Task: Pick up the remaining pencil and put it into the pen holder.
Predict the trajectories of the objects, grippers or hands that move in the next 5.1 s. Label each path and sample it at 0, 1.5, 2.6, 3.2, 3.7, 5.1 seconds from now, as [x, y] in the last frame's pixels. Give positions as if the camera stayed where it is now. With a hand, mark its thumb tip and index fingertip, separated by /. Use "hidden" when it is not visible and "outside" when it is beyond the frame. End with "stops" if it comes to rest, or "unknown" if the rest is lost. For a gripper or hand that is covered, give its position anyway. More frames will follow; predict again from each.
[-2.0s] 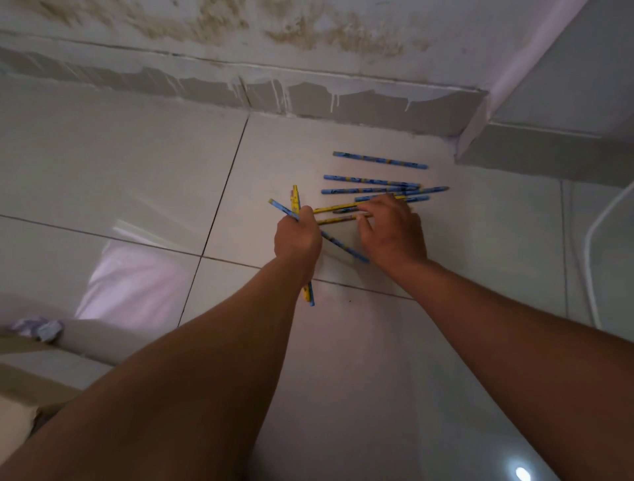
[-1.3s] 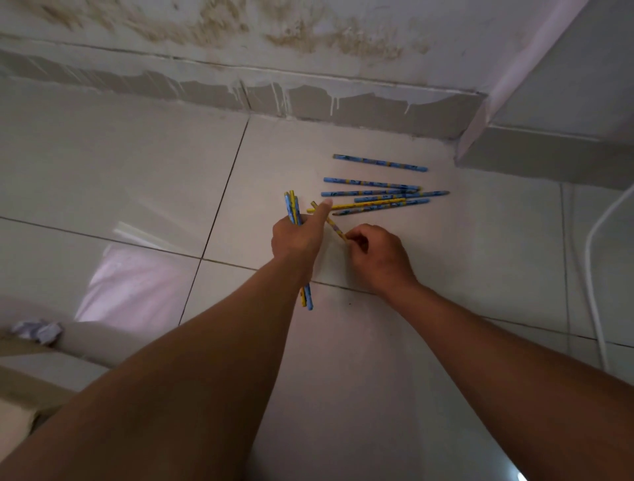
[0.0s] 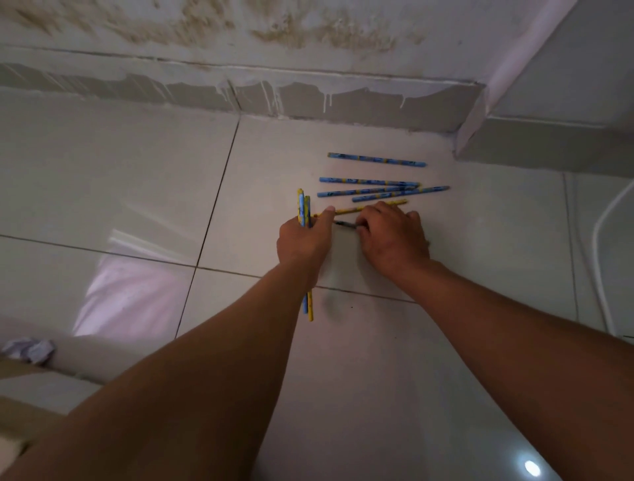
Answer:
bunch of blue and yellow pencils: [306, 254] [299, 234] [323, 230] [315, 219] [307, 224] [301, 221]
yellow patterned pencil: [359, 209] [332, 210] hidden hidden hidden hidden
blue patterned pencil: [401, 193] [401, 193] [384, 204] [342, 193] [323, 236] hidden
left hand: [330, 202]/[325, 229] [329, 172]/[315, 209] [349, 183]/[339, 207] [335, 169]/[334, 194] [302, 177]/[311, 197] [320, 169]/[311, 200]
right hand: [363, 223]/[359, 222] [341, 218]/[337, 217] [397, 208]/[388, 202] [347, 189]/[344, 186] [373, 199]/[367, 192] [382, 197]/[373, 185]

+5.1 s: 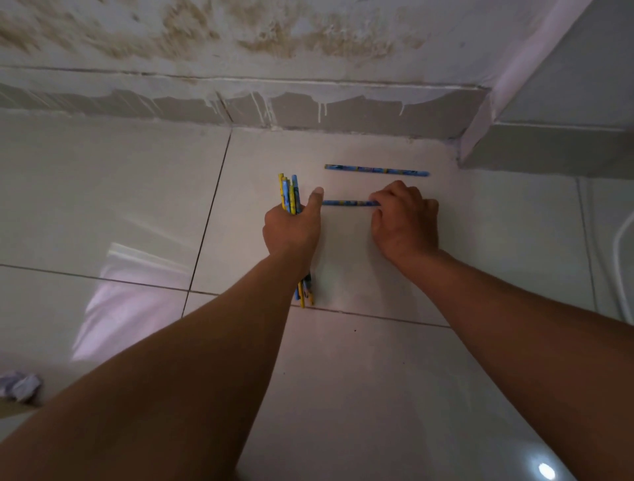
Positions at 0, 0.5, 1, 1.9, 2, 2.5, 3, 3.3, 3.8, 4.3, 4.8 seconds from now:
bunch of blue and yellow pencils: [297, 240] [300, 234] [303, 224] [301, 241] [303, 244] [331, 234] [331, 221] [339, 219] [532, 63] hidden hidden
blue patterned pencil: [369, 203] [327, 223] [327, 242] hidden hidden hidden hidden hidden hidden hidden hidden
blue patterned pencil: [376, 171] [376, 171] [376, 171] [358, 208] [354, 214] [354, 238] hidden hidden hidden hidden hidden
left hand: [316, 184]/[308, 217] [336, 180]/[314, 212] [296, 176]/[312, 197] [336, 176]/[312, 216] [340, 181]/[314, 220] [336, 190]/[339, 211] [339, 183]/[343, 200] [344, 169]/[350, 197] outside unknown
right hand: [383, 210]/[373, 197] [333, 227]/[328, 223] [350, 192]/[347, 191] [371, 217]/[371, 217] [365, 223]/[363, 224] [361, 233]/[354, 231] [359, 234]/[355, 236] [368, 233]/[359, 231] unknown

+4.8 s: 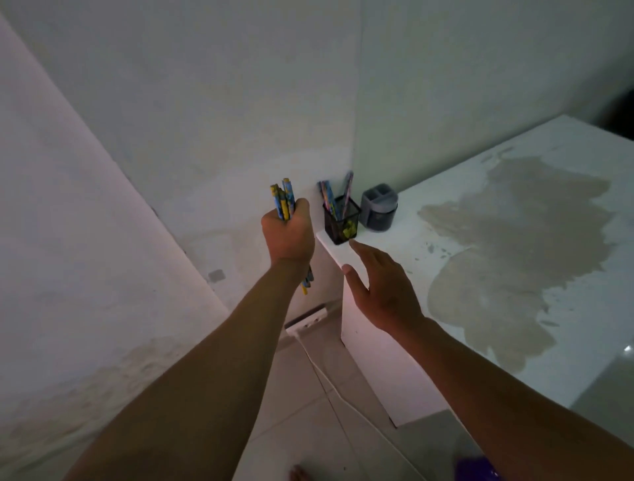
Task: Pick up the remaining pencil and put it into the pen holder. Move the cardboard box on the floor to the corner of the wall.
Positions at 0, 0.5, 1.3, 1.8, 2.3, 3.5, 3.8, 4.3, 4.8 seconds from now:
bunch of blue and yellow pencils: [294, 234] [323, 182] [336, 181] [335, 197] [335, 197] [340, 194] stops
left hand: [306, 208]/[298, 228] [334, 157]/[325, 167] [343, 149]/[348, 166] [349, 175]/[352, 185] [350, 178]/[348, 181] [351, 180]/[347, 166] [339, 184]/[337, 168] [240, 226]/[227, 200] outside
right hand: [348, 266]/[353, 242] [351, 228]/[369, 194] [336, 203]/[347, 196] [336, 216]/[348, 201] [334, 212]/[346, 198] [340, 218]/[357, 192] [348, 200]/[356, 180] [272, 224]/[272, 200] [42, 407]/[45, 355]

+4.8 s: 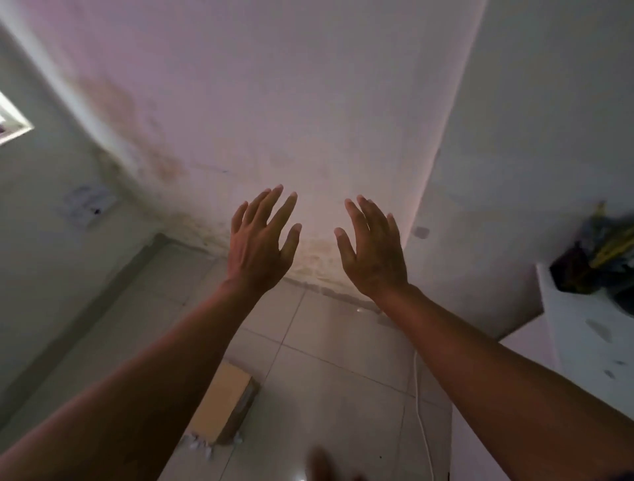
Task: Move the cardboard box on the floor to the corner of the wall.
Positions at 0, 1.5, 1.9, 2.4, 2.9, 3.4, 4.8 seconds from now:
brown cardboard box: [222, 402] [222, 402] [222, 402] [222, 402] [220, 388] [184, 381] outside
left hand: [296, 226]/[290, 195] [47, 380]/[56, 350] [94, 382]/[100, 356] [172, 378]/[173, 362] [188, 382]/[179, 362] [140, 371]/[131, 348] outside
right hand: [336, 229]/[346, 204] [112, 384]/[149, 363] [136, 405]/[170, 393] [206, 397]/[233, 393] [216, 397]/[242, 398] [175, 388]/[205, 388] outside/[32, 206]

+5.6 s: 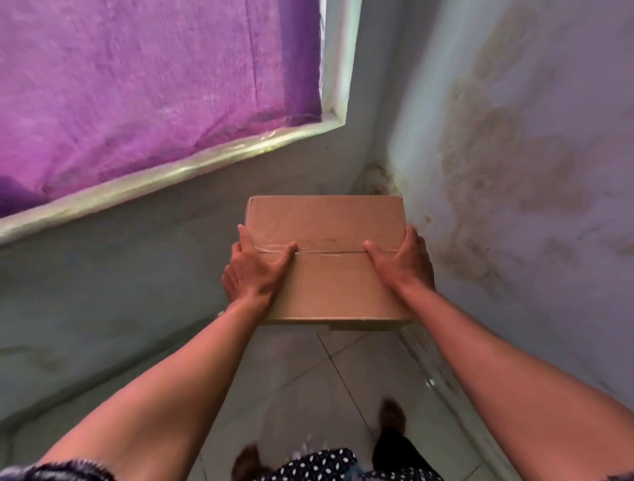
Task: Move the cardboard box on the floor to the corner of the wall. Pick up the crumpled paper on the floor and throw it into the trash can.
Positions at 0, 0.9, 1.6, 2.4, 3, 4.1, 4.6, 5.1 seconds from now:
brown cardboard box: [329, 259] [339, 269] [326, 276] [324, 279] [331, 282] stops
left hand: [294, 241]/[237, 223] [330, 265]/[300, 266] [321, 282]/[297, 281] [319, 283]/[296, 285] [331, 277]/[316, 268] [389, 178]/[384, 147] [379, 208]/[390, 165] [376, 370]/[396, 317]
right hand: [367, 241]/[408, 225] [367, 249]/[377, 232] [350, 268]/[358, 254] [341, 277]/[347, 264] [350, 274]/[351, 262] [419, 177]/[428, 156] [430, 223]/[462, 201] [446, 444]/[496, 415]

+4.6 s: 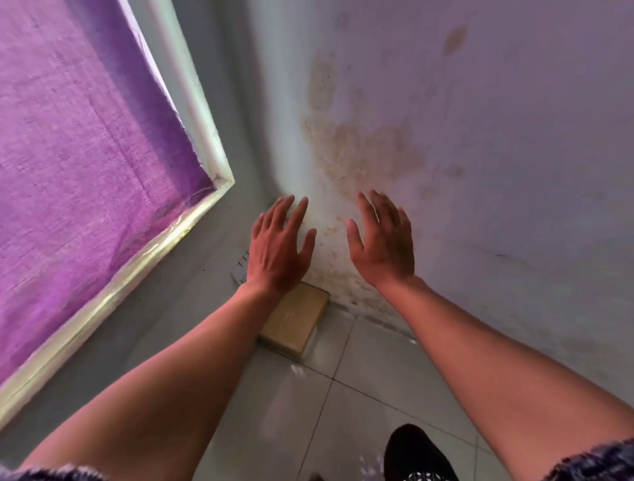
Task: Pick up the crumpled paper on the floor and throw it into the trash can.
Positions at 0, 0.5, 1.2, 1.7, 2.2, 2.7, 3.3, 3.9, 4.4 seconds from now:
left hand: [312, 230]/[301, 196] [384, 340]/[373, 295] outside outside outside outside outside outside outside
right hand: [352, 220]/[362, 195] [451, 353]/[463, 314] outside outside outside outside outside outside outside

